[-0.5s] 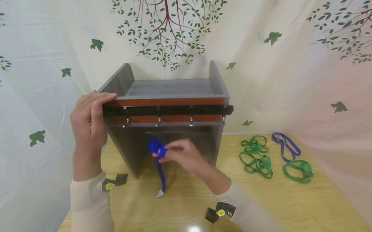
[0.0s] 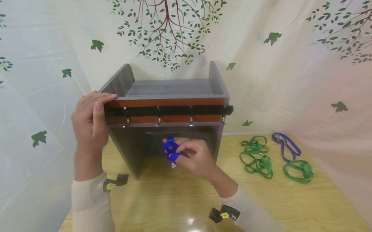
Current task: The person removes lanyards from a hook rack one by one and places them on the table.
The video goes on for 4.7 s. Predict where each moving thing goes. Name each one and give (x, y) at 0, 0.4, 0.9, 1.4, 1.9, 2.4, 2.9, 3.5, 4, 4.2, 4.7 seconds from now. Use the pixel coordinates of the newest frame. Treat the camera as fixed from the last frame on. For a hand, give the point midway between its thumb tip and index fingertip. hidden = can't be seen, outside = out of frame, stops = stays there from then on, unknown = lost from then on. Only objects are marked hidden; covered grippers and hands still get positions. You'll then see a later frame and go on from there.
blue lanyard: (171, 151) (179, 160) (193, 157) (215, 157) (250, 149) (284, 141) (289, 138) (283, 135) (281, 140) (283, 142) (279, 147)
right hand: (173, 157) (180, 168) (193, 169) (215, 170) (247, 159) (279, 146) (286, 141) (281, 134) (290, 133) (293, 133) (287, 143)

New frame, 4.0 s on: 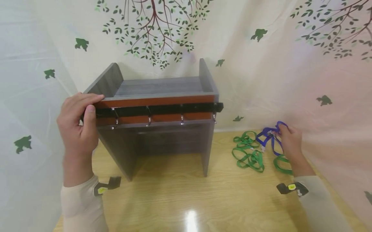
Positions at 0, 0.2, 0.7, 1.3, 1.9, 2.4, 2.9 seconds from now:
blue lanyard: (270, 135) (272, 136) (268, 142) (263, 147) stops
right hand: (278, 128) (281, 127) (276, 137) (266, 148) (268, 149) (267, 150) (269, 147)

